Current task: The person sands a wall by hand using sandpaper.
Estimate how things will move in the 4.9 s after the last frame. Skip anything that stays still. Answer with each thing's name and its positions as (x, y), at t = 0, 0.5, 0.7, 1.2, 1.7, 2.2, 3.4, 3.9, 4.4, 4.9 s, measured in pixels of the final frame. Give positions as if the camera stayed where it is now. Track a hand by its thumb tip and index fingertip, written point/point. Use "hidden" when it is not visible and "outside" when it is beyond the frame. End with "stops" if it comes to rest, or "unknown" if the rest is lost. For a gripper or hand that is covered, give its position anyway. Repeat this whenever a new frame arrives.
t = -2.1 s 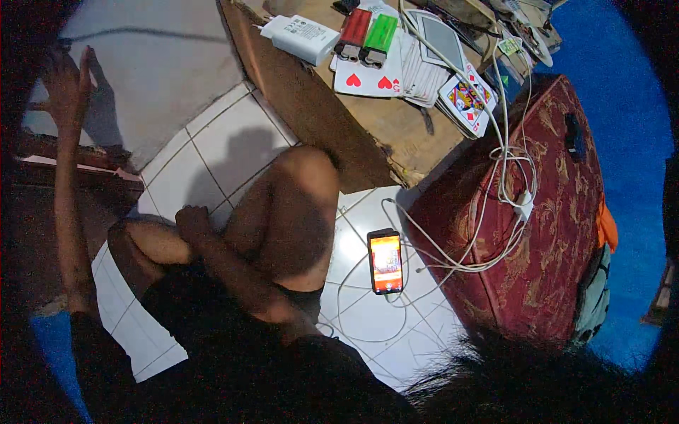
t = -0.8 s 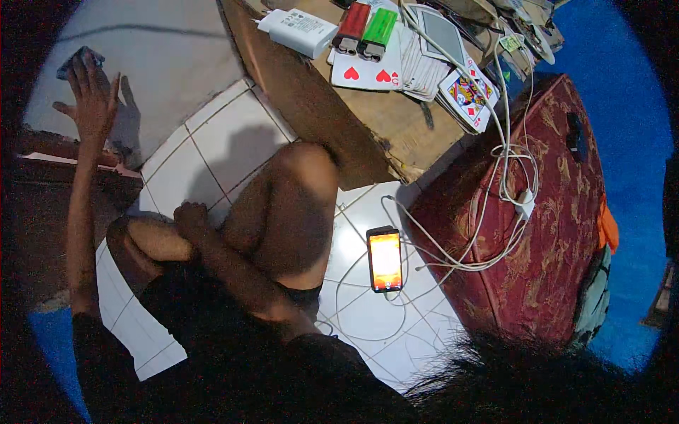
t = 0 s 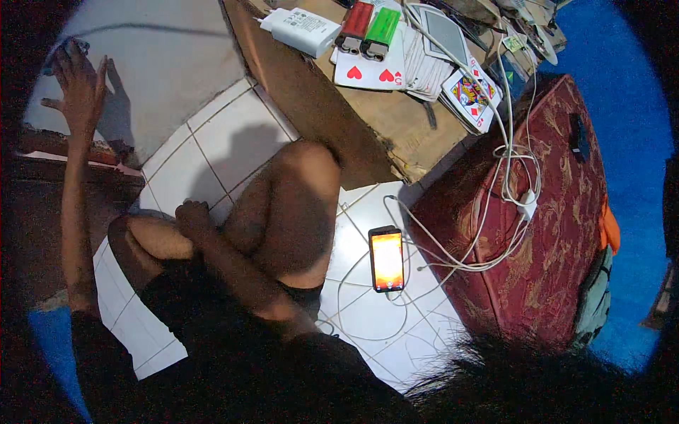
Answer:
folded dark gray sandpaper: (66, 55) hidden (63, 69) (61, 64) (64, 61) hidden (91, 71) hidden hidden hidden
left hand: (108, 58)/(75, 40) (106, 61)/(91, 31) (97, 69)/(69, 53) (101, 65)/(73, 48) (104, 66)/(72, 51) (97, 70)/(67, 57) (120, 78)/(92, 58) unknown

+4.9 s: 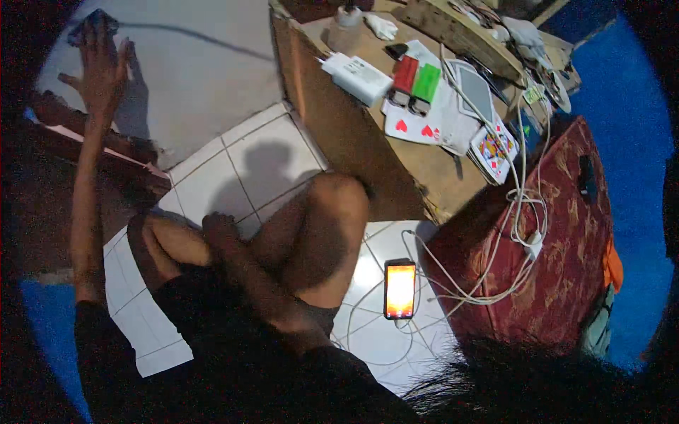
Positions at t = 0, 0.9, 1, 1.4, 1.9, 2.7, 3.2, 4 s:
folded dark gray sandpaper: (93, 26) (111, 70) (88, 57) (113, 62) (115, 57) (111, 62) (109, 65) (85, 38)
left hand: (131, 52)/(104, 31) (149, 78)/(123, 52) (129, 71)/(100, 49) (156, 72)/(119, 52) (158, 80)/(123, 59) unknown

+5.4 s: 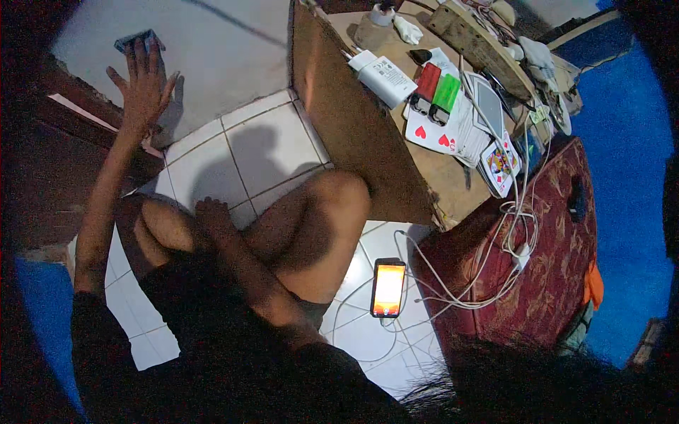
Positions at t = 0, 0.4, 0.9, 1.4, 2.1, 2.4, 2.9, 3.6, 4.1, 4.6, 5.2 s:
folded dark gray sandpaper: (139, 42) hidden hidden (115, 6) outside (130, 24) (137, 15) (124, 30) (117, 13) outside (113, 13)
left hand: (172, 60)/(146, 32) (151, 15)/outside (164, 16)/outside (168, 27)/outside (172, 16)/outside (173, 45)/(146, 14) (178, 43)/(149, 11) (169, 49)/(136, 20) (171, 23)/outside (172, 14)/outside (159, 37)/(138, 5)

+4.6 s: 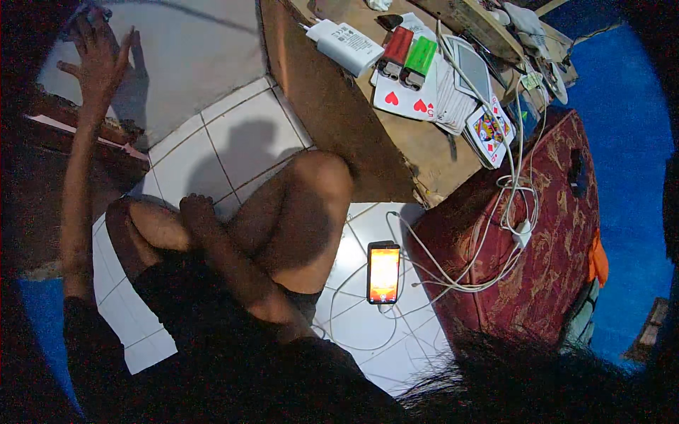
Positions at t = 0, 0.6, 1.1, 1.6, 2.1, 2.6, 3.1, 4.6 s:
folded dark gray sandpaper: hidden (68, 53) (73, 48) hidden (74, 42) (83, 26) hidden (90, 38)
left hand: (118, 41)/(89, 21) (112, 64)/(89, 40) (114, 60)/(89, 38) (120, 55)/(92, 32) (118, 55)/(96, 31) (121, 39)/(111, 11) (110, 59)/(101, 24) (129, 55)/(115, 22)
right hand: (185, 215)/(190, 212) (175, 222)/(179, 220) (176, 222)/(179, 222) (179, 220)/(183, 219) (175, 218)/(178, 216) (187, 217)/(193, 215) (179, 221)/(183, 219) (177, 218)/(180, 213)

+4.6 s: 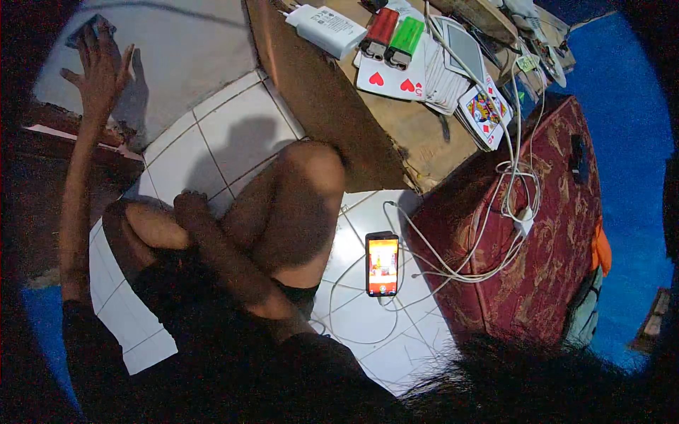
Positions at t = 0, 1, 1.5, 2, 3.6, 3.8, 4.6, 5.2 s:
left hand: (132, 46)/(117, 13) (123, 36)/(99, 15) (125, 39)/(102, 15) (106, 50)/(92, 30) (115, 41)/(89, 19) (133, 28)/(108, 5) unknown
right hand: (182, 208)/(185, 204) (176, 214)/(179, 210) (179, 208)/(183, 204) (177, 213)/(180, 210) (181, 212)/(184, 208) (183, 206)/(186, 201) outside (213, 422)/(195, 409)

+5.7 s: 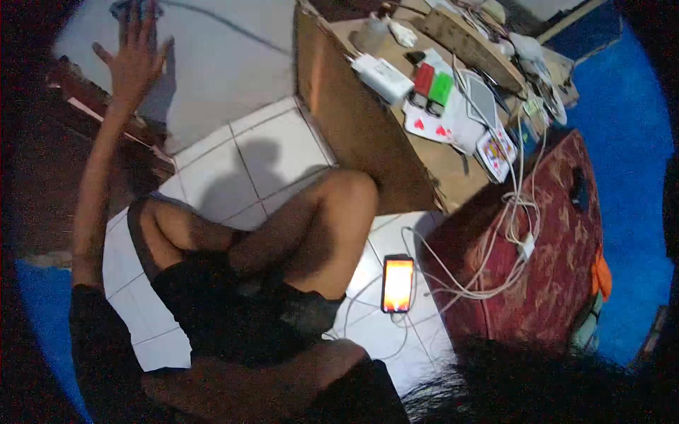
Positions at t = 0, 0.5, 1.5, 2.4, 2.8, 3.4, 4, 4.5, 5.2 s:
folded dark gray sandpaper: (136, 10) (100, 10) (167, 78) outside (152, 33) (157, 38) (149, 42) (151, 74) (153, 23)
left hand: (177, 37)/(154, 3) (151, 36)/(133, 6) (199, 93)/(176, 68) (180, 20)/outside (201, 50)/(169, 23) (193, 62)/(170, 34) (190, 59)/(163, 32) (182, 94)/(160, 69) (189, 52)/(166, 24)
right hand: (197, 374)/(185, 358) (218, 220)/(220, 211) (220, 225)/(223, 219) (221, 225)/(224, 220) (225, 224)/(228, 218) (217, 226)/(221, 220) (221, 230)/(225, 225) (223, 225)/(227, 222) (227, 222)/(231, 217)

